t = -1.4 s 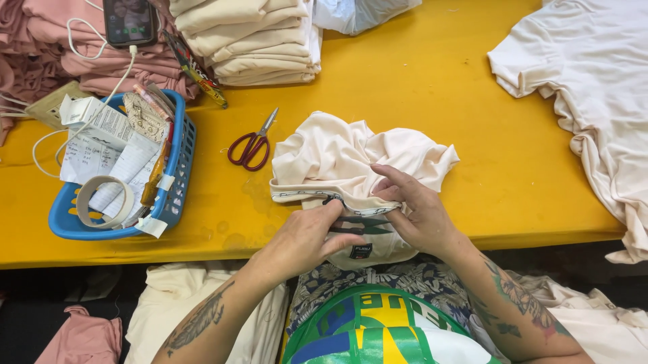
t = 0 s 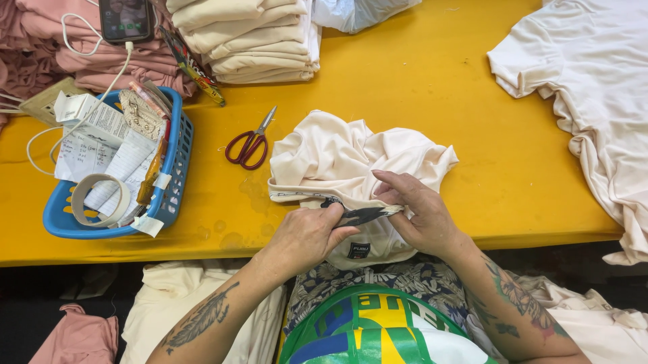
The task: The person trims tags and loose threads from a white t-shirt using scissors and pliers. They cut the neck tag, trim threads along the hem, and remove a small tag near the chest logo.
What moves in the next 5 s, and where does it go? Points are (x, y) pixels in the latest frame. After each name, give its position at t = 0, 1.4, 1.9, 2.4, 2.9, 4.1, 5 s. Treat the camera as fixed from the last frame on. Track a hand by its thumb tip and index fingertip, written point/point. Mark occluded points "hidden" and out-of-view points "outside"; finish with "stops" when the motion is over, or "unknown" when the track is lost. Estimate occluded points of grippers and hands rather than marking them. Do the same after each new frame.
cream FUBU t-shirt: (359, 174) (352, 158) (375, 164) (444, 113) (406, 118) (386, 98) (392, 127)
black thread snips: (359, 214) (232, 117) (220, 127) stops
left hand: (357, 224)/(336, 227) (249, 126)/(220, 114) (287, 115)/(297, 127) outside (313, 177)/(308, 169) (220, 128)/(230, 121) (324, 194)/(324, 188)
right hand: (385, 204)/(375, 172) (448, 112)/(467, 94) (462, 96)/(442, 89) outside (517, 167)/(515, 154) (545, 104)/(537, 110) (504, 182)/(520, 164)

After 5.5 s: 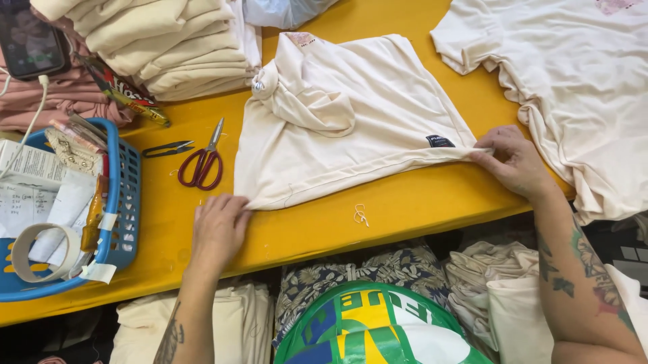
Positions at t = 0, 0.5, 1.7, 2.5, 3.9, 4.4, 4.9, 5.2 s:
cream FUBU t-shirt: (349, 119) (347, 129) (336, 133) (317, 132) stops
red-handled scissors: (206, 160) (206, 160) (206, 160) (206, 160) (231, 218) (237, 232) stops
left hand: (250, 211)/(244, 201) (215, 212)/(219, 207) outside (250, 234)/(244, 213) (233, 241)/(228, 219) (221, 260)/(226, 224) (217, 262)/(223, 230) (219, 261)/(224, 230)
right hand: (471, 158)/(473, 152) (473, 183)/(479, 178) (274, 236)/(279, 223) (255, 215)/(250, 216) (269, 203)/(274, 189) (270, 210)/(271, 198) (268, 211)/(271, 200) (269, 206)/(273, 194)

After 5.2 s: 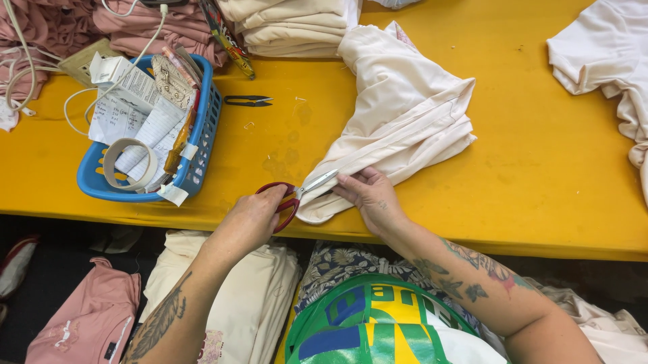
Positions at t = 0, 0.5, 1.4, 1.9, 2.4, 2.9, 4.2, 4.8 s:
red-handled scissors: (296, 195) (303, 192) (305, 186) (314, 181) (314, 184) (319, 186) (322, 171) (323, 171)
left hand: (275, 216)/(286, 188) (282, 212)/(292, 184) (285, 208)/(294, 176) (294, 204)/(304, 176) (296, 205)/(304, 181) (318, 198)/(310, 184) (300, 189)/(312, 169) (300, 191)/(311, 169)
right hand: (335, 177)/(340, 167) (339, 176)/(343, 167) (348, 169)/(352, 157) (347, 170)/(351, 159) (346, 169)/(350, 158) (352, 162)/(354, 156) (357, 163)/(360, 154) (372, 152)/(375, 145)

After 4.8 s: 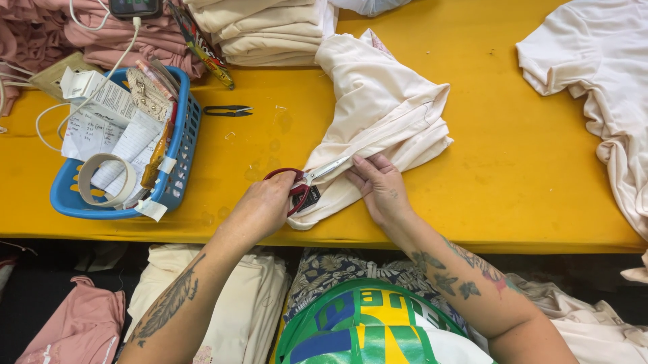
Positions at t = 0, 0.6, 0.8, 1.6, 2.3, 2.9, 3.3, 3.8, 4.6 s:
red-handled scissors: (306, 179) (318, 170) (319, 170) (318, 171) (328, 165) (310, 144) (312, 180) (316, 164) (331, 162)
left hand: (284, 199)/(294, 177) (296, 189)/(307, 166) (295, 192)/(306, 167) (295, 192)/(305, 166) (304, 184)/(316, 160) (307, 170)/(302, 147) (311, 203)/(303, 180) (297, 187)/(304, 157) (310, 178)/(319, 157)
right hand: (354, 158)/(357, 151) (352, 163)/(356, 153) (350, 162)/(355, 153) (367, 148)/(370, 145) (365, 153)/(371, 148) (368, 149)/(371, 143) (381, 139)/(379, 141) (369, 149)/(374, 142) (370, 150)/(375, 146)

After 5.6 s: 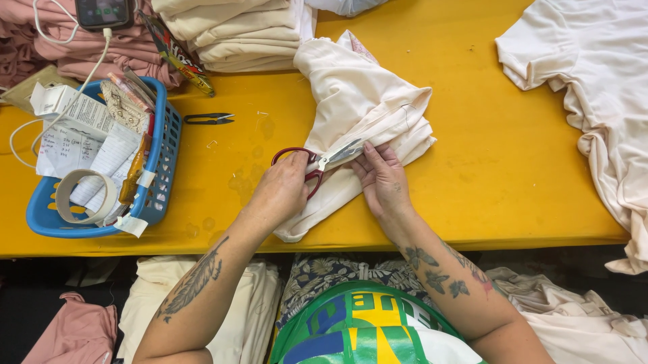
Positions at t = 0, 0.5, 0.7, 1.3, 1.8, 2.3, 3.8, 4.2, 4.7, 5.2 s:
cream FUBU t-shirt: (359, 121) (359, 122) (359, 122) (359, 121) (359, 122) (358, 121) (357, 131) (350, 133) (356, 138) (332, 137)
red-handled scissors: (318, 164) (318, 164) (317, 163) (324, 162) (323, 161) (327, 159) (288, 174) (267, 166) (212, 170) (212, 170)
left hand: (298, 186)/(306, 156) (298, 183)/(306, 161) (298, 182)/(305, 159) (307, 182)/(313, 158) (305, 183)/(311, 159) (311, 178)/(316, 156) (281, 190)/(278, 173) (269, 182)/(259, 170) (314, 110)/(310, 93) (198, 168)/(205, 157)
right hand: (364, 142)/(367, 140) (362, 142)/(368, 139) (361, 143)/(369, 138) (361, 146)/(369, 138) (363, 144)/(369, 137) (363, 144)/(369, 138) (391, 140)/(390, 139) (388, 130)/(394, 128) (483, 246)/(466, 206) (465, 115)/(466, 118)

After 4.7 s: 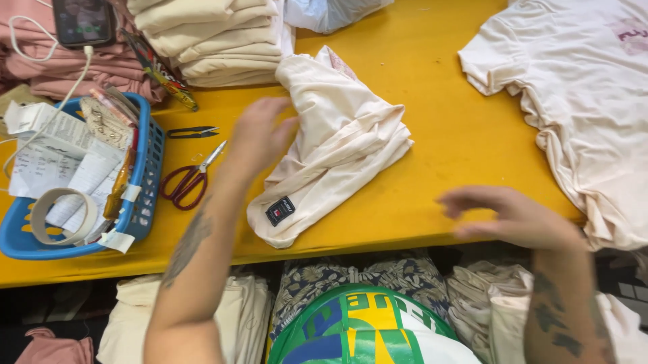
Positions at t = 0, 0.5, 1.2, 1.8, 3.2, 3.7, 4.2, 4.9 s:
cream FUBU t-shirt: (336, 144) (313, 144) (403, 206) (365, 170) (404, 39) (378, 160) (386, 162) (381, 165)
left hand: (295, 119)/(291, 104) (186, 175)/(192, 166) (272, 150)/(269, 126) (235, 136)/(272, 154) (195, 28)/(199, 32) outside (315, 185)/(341, 172) (188, 152)/(190, 138)
right hand: (459, 235)/(441, 201) (434, 120)/(435, 122) (601, 130)/(609, 119) (473, 171)/(454, 163) (607, 52)/(604, 34) (504, 142)/(527, 134) (427, 149)/(424, 141) (413, 101)/(415, 100)

